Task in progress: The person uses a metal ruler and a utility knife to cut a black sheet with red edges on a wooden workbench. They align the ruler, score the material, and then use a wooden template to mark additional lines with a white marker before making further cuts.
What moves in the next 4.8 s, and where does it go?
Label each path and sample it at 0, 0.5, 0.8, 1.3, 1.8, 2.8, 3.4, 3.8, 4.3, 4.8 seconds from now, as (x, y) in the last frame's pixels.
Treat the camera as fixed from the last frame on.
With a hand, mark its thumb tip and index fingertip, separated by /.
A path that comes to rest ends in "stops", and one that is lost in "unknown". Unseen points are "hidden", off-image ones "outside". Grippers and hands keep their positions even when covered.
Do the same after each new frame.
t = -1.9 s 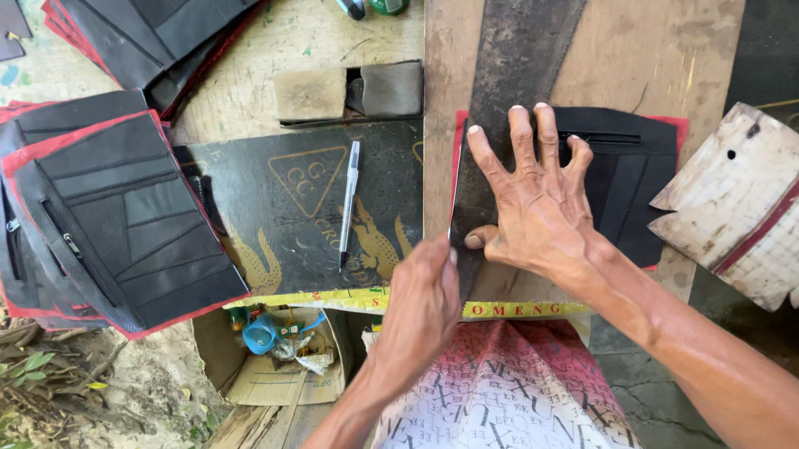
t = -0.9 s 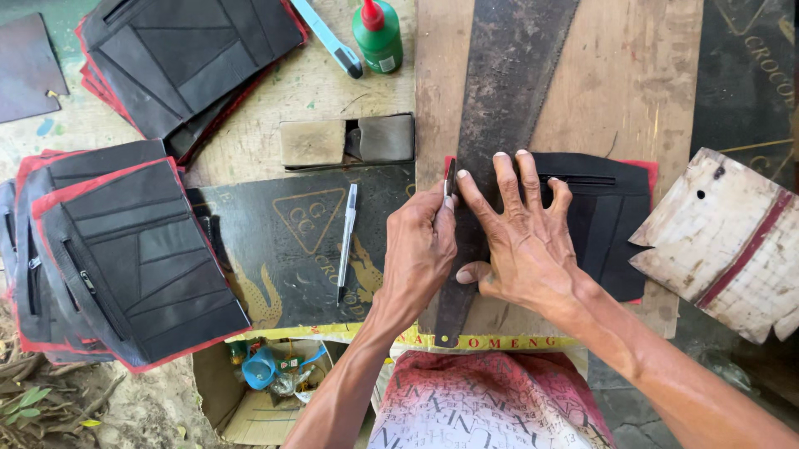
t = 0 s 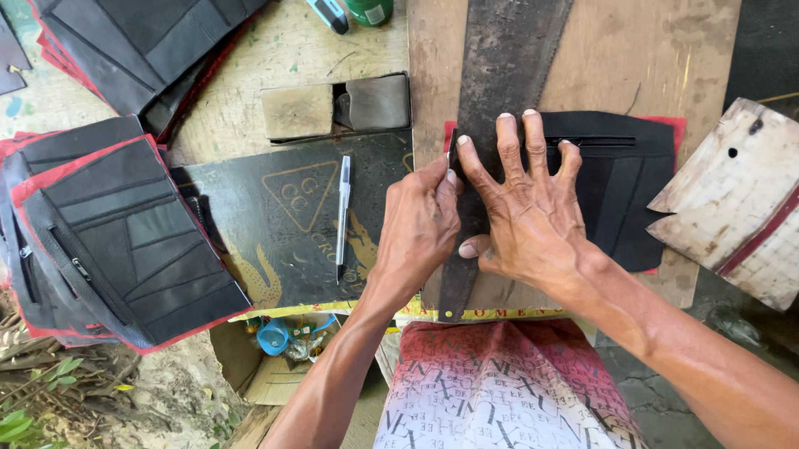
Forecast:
metal hand saw blade: (499, 85) (493, 98) (501, 91) (506, 81) (509, 81) (497, 94) (504, 87) (470, 78) (476, 49) (502, 42)
metal utility knife: (449, 160) (438, 289) (434, 297) (446, 167) (448, 159) (441, 293) (438, 287) (333, 261) (309, 254) (368, 270)
black zippered panel with red edges: (589, 193) (585, 198) (592, 203) (591, 203) (591, 200) (592, 200) (541, 219) (554, 187) (563, 115) (584, 120)
left hand: (449, 172)/(455, 173) (436, 301)/(446, 288) (433, 304)/(440, 282) (447, 179)/(453, 154) (450, 168)/(454, 177) (439, 311)/(447, 301) (461, 314)/(431, 296) (361, 258)/(362, 237) (333, 249)/(342, 231) (404, 273)/(404, 257)
right hand: (471, 255)/(462, 140) (467, 255)/(462, 143) (469, 257)/(463, 147) (468, 258)/(464, 150) (467, 256)/(462, 148) (470, 254)/(464, 145) (504, 256)/(519, 170) (543, 264)/(546, 193) (567, 160)/(608, 60) (643, 170)/(662, 132)

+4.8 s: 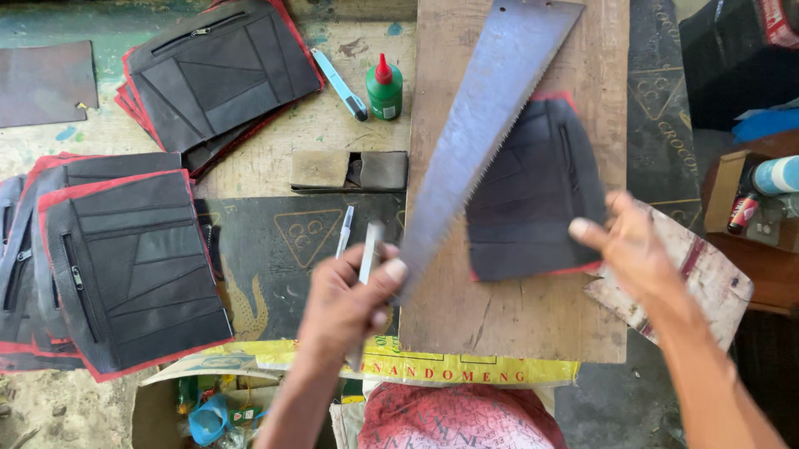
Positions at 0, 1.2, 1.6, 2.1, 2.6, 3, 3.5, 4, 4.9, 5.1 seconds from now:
metal hand saw blade: (481, 115) (493, 137) (492, 135) (482, 136) (477, 137) stops
metal utility knife: (368, 268) (408, 345) (406, 350) (404, 347) (405, 345) (406, 345) (403, 346) (398, 344) (402, 340) (382, 348)
black zippered panel with red edges: (532, 190) (503, 236) (500, 231) (503, 234) (500, 235) (497, 234) (495, 234) (494, 233) (497, 245) (497, 245)
left hand: (399, 269)/(398, 263) (438, 335)/(422, 350) (437, 338)/(423, 354) (436, 338)/(423, 353) (437, 336)/(423, 352) (437, 336)/(423, 352) (432, 335)/(419, 351) (431, 333)/(416, 351) (435, 332)/(417, 350) (398, 333)/(395, 335)
right hand: (574, 226)/(585, 203) (488, 190)/(503, 160) (482, 204)/(489, 169) (469, 208)/(476, 168) (469, 208)/(478, 167) (469, 208)/(479, 166) (468, 208)/(478, 167) (468, 207)/(478, 166) (459, 242)/(473, 159) (462, 247)/(476, 157)

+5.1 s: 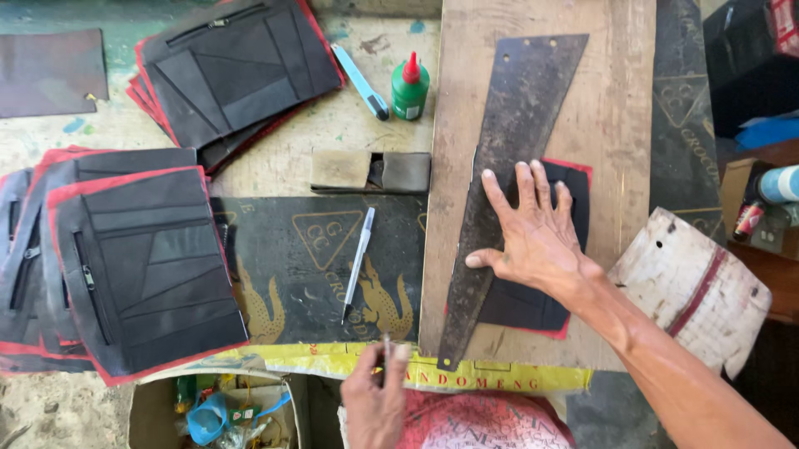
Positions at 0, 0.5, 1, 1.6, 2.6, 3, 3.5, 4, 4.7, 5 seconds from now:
metal utility knife: (385, 364) (347, 291) (346, 253) (392, 210) (385, 211) (400, 206) (394, 196) (406, 206) (390, 203) (385, 195)
green bottle with red nozzle: (409, 89) (409, 89) (398, 102) (429, 127) (428, 127) (431, 125) (432, 122) (435, 119) (433, 120) (423, 116)
left hand: (402, 349)/(397, 350) (357, 287)/(347, 267) (350, 264)/(344, 245) (392, 221)/(387, 218) (389, 231)/(384, 216) (398, 218)/(395, 217) (397, 219)/(398, 216) (396, 212)/(392, 210) (388, 215)/(385, 213) (390, 218)/(390, 215)
right hand: (471, 264)/(490, 174) (451, 204)/(456, 150) (392, 134)/(398, 81) (436, 144)/(410, 135) (428, 146)/(410, 134) (419, 142)/(408, 137) (417, 143)/(406, 135) (422, 138)/(410, 132) (426, 136)/(409, 131) (415, 128)/(404, 100)

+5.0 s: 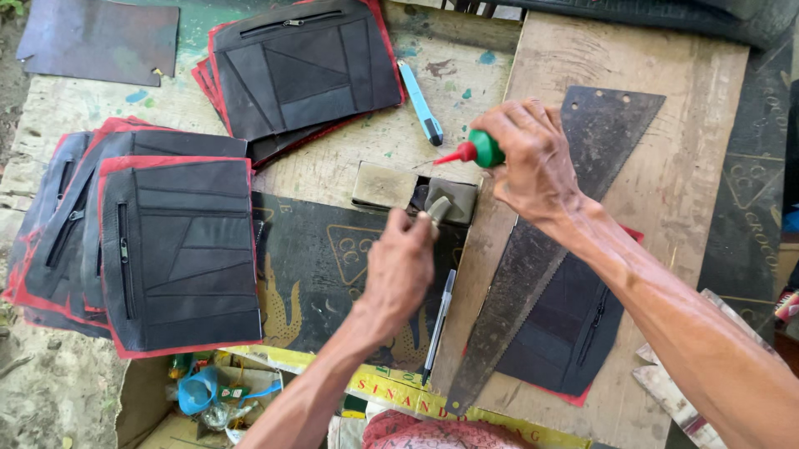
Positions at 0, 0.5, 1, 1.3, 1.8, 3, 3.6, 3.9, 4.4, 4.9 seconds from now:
metal utility knife: (432, 216) (447, 227) (440, 224) (427, 210) (449, 222) (442, 217) (453, 223) (434, 213) (433, 201) (449, 217)
green bottle with red nozzle: (489, 147) (477, 136) stops
left hand: (433, 240)/(432, 237) (438, 235)/(435, 228) (434, 235)/(431, 230) (434, 236)/(430, 232) (445, 237)/(445, 230) (448, 233)/(444, 223) (445, 229)/(441, 224) (442, 226)/(436, 226) (439, 220)/(435, 222) (439, 217)/(433, 214)
right hand: (477, 156)/(474, 128) (456, 164)/(480, 114) (497, 196)/(485, 171) (496, 186)/(486, 164) (487, 183)/(487, 164) (478, 177)/(485, 162) stops

